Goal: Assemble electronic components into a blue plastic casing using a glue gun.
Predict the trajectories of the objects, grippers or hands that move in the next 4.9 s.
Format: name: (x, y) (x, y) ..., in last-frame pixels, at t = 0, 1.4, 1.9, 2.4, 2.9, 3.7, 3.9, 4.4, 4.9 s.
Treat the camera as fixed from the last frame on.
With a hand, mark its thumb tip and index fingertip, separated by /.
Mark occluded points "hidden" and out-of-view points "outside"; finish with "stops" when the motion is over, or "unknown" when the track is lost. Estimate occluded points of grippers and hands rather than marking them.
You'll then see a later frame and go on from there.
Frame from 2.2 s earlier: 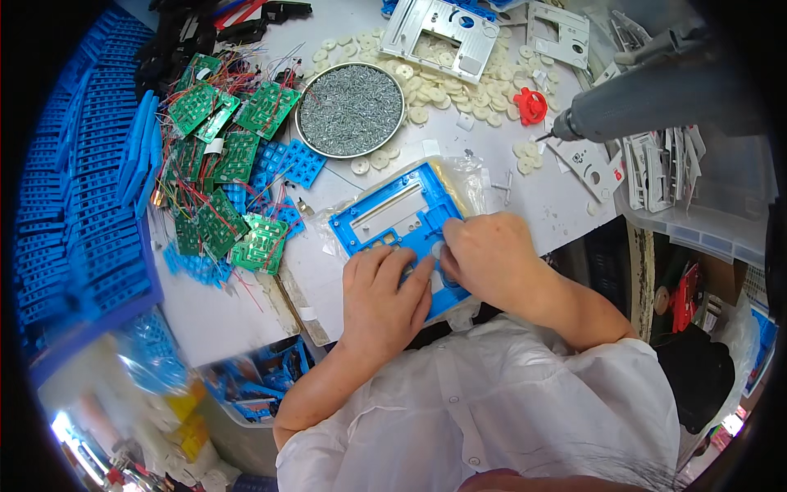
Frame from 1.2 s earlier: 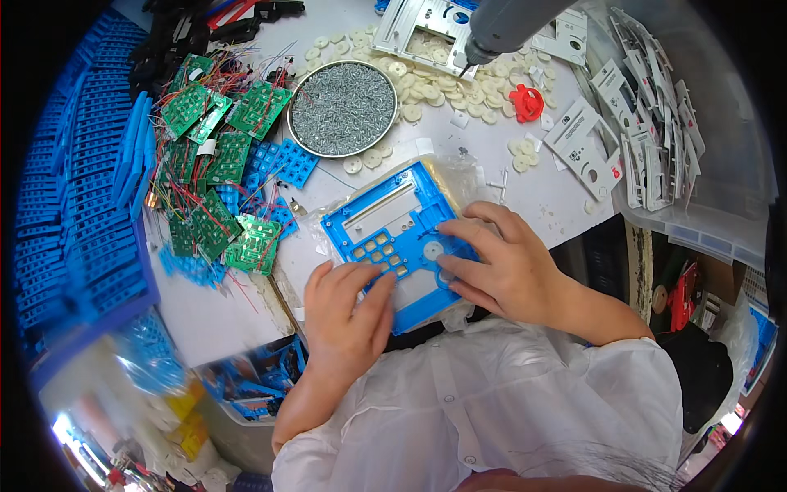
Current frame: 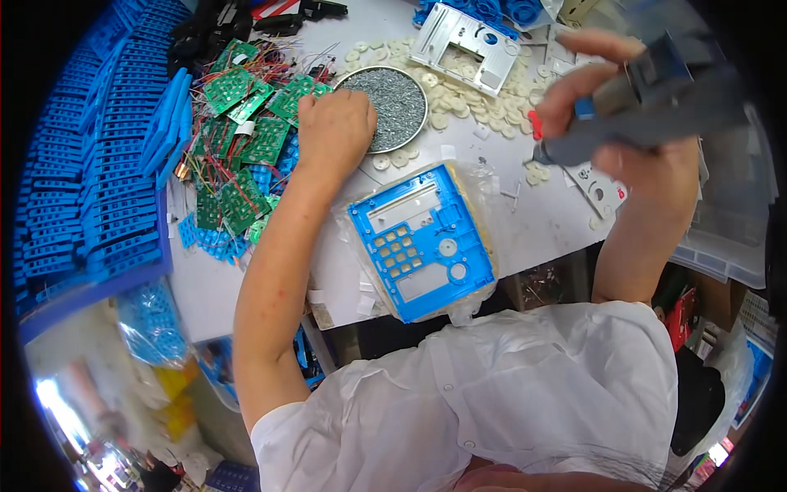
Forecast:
gray electric screwdriver: (646, 121) (618, 259) (583, 270) (568, 224) (638, 34) stops
blue rubber keypad: (324, 153) (324, 153) (324, 153) (324, 153) (324, 153) (316, 163) (322, 208) (374, 285) (391, 261)
left hand: (367, 111)/(358, 117) (454, 295)/(446, 265) (455, 289)/(447, 260) (446, 286)/(441, 263) (216, 267)/(208, 269) (296, 186)/(301, 183) (306, 227)/(314, 219) (353, 266)/(350, 245) (365, 298)/(374, 281)
right hand: (600, 162)/(563, 37) (497, 280)/(500, 250) (463, 286)/(470, 265) (485, 274)/(469, 219) (601, 194)/(640, 153) (422, 180)/(405, 166) (377, 168)/(361, 185) (381, 271)/(340, 238) (403, 265)/(382, 237)

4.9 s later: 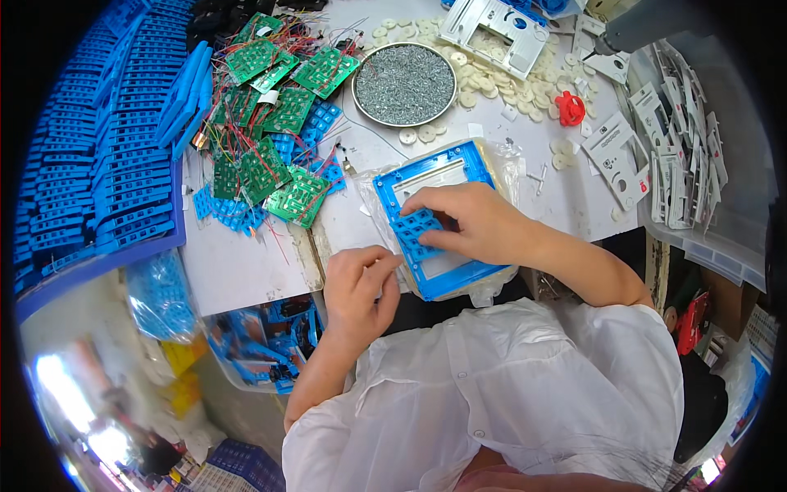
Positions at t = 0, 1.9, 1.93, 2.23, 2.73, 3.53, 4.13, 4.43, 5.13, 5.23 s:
green and brown circuit board with wires: (262, 170) (188, 186) (204, 185) (318, 244) (305, 255) (366, 303) (397, 311) (383, 302) (324, 240) (325, 237)
small piece of white tape: hidden hidden hidden hidden hidden hidden hidden hidden (433, 285) (446, 267)
left hand: (386, 273)/(397, 254) (170, 221)/(173, 198) (183, 221)/(186, 196) (279, 289)/(294, 241) (312, 311)/(285, 230) (341, 273)/(333, 257) (346, 292)/(347, 285) (335, 301)/(338, 292) (320, 260)/(328, 230) (319, 253)/(327, 221)
right hand: (428, 240)/(408, 210) (425, 252)/(409, 213) (414, 244)/(400, 208) (346, 222)/(343, 218) (338, 227)/(351, 224) (376, 291)/(335, 252) (365, 253)/(361, 268) (383, 229)/(370, 236) (404, 261)/(390, 256) (408, 256)/(397, 251)

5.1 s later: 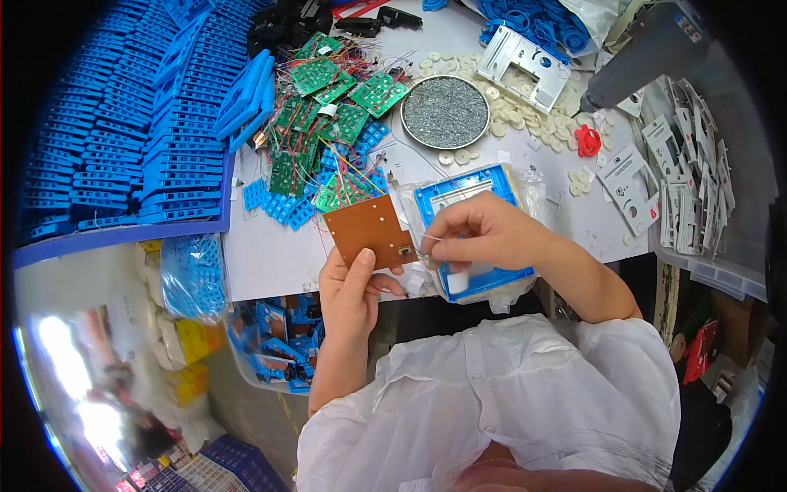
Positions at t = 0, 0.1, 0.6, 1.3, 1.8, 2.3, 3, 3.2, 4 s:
green and brown circuit board with wires: (370, 234) (370, 231) (370, 230) (371, 243) (368, 238) (356, 236) (420, 262) (445, 282) (463, 239)
small piece of white tape: (457, 282) (470, 267) (473, 258) hidden hidden hidden hidden hidden (491, 294)
left hand: (363, 251)/(372, 229) (363, 246)/(372, 221) (361, 247)/(372, 218) (362, 257)/(370, 229) (361, 251)/(366, 212) (352, 253)/(350, 207) (410, 280)/(422, 253) (436, 304)/(452, 278) (470, 326)/(475, 282)
right hand: (435, 259)/(423, 255) (439, 254)/(430, 251) (437, 240)/(430, 247) (426, 242)/(426, 240) (411, 234)/(416, 233) (415, 235)/(428, 224) (449, 261)/(430, 232) (454, 295)/(440, 283) (461, 239)/(454, 222)

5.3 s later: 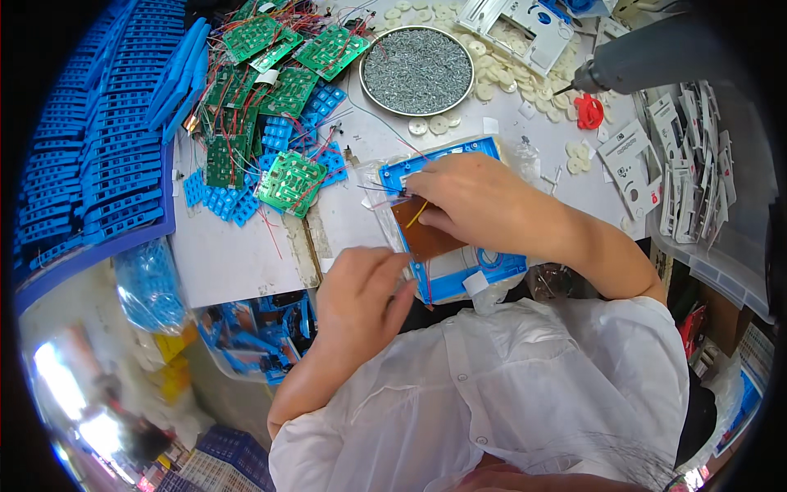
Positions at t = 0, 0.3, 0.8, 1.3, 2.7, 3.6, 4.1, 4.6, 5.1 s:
small piece of white tape: (476, 283) (476, 283) hidden hidden hidden hidden (529, 226) (503, 247) (476, 268)
left hand: (408, 284)/(407, 256) (431, 293)/(431, 248) (421, 279)/(430, 242) (421, 273)/(430, 238) (421, 259)/(434, 234) (424, 258)/(431, 235) (421, 259)/(433, 234) (424, 257)/(430, 233) (421, 257)/(437, 232)
right hand: (431, 219)/(425, 197) (463, 206)/(456, 166) (483, 270)/(488, 234) (465, 282)/(468, 224) (531, 219)/(531, 210) (583, 204)/(583, 185) (544, 263)/(534, 249) (508, 293)/(497, 281) (459, 300)/(449, 283)

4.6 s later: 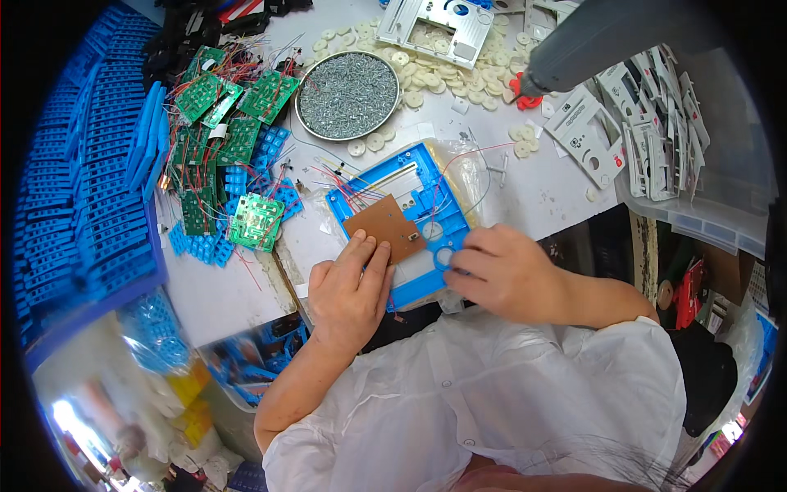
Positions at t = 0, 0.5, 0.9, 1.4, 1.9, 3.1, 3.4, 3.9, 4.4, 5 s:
gray electric screwdriver: (603, 37) (603, 37) (603, 37) (603, 37) (603, 37) outside (472, 70) (602, 183) (588, 187) (535, 245)
small piece of white tape: (453, 246) (430, 271) (412, 291) stops
left hand: (386, 268)/(385, 246) (383, 269)/(391, 243) (378, 271)/(384, 246) (382, 277)/(392, 252) (388, 285)/(394, 252) (325, 94)/(318, 87) (406, 238)/(410, 229) (406, 262)/(406, 260) (371, 264)/(369, 253) (384, 253)/(382, 249)
right hand: (472, 289)/(457, 279) (427, 303)/(412, 289) (432, 272)/(422, 252) (442, 271)/(420, 249) (447, 275)/(426, 249) (410, 85)/(420, 59) (423, 198)/(400, 152) (488, 322)/(406, 223) (439, 280)/(407, 210) (389, 318)/(380, 278)

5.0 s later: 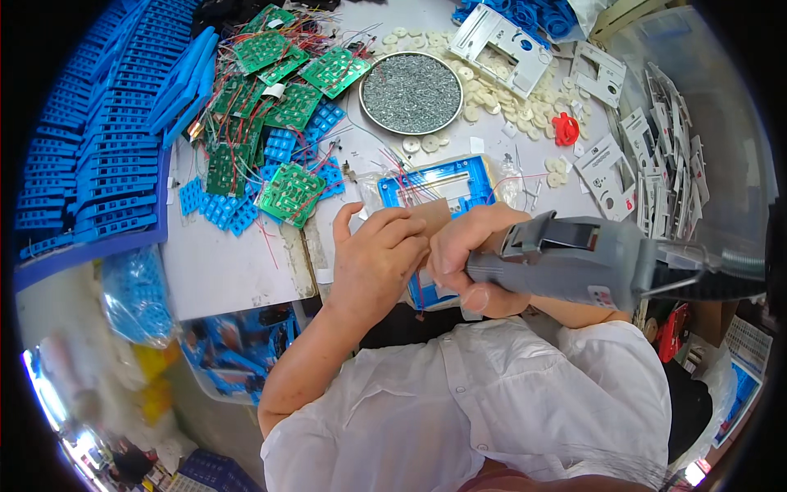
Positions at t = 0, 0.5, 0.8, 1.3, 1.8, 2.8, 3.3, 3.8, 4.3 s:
gray electric screwdriver: (566, 262) (597, 223) (645, 240) (626, 198) (576, 191) (638, 215) (615, 228) (599, 205) (650, 226)
left hand: (419, 251)/(420, 246) (427, 251)/(429, 244) (447, 263)/(450, 254) (424, 147)/(416, 132) (394, 87)/(384, 84) (421, 248)/(421, 239) (418, 269)/(411, 260) (413, 255)/(409, 250) (427, 278)/(420, 280)
right hand: (451, 305)/(446, 266) (500, 303)/(467, 246) (590, 323)/(537, 256) (560, 240)/(526, 185) (465, 224)/(464, 194) (587, 292)/(509, 229) (496, 316)/(456, 257) (482, 278)/(445, 224) (572, 338)/(509, 266)

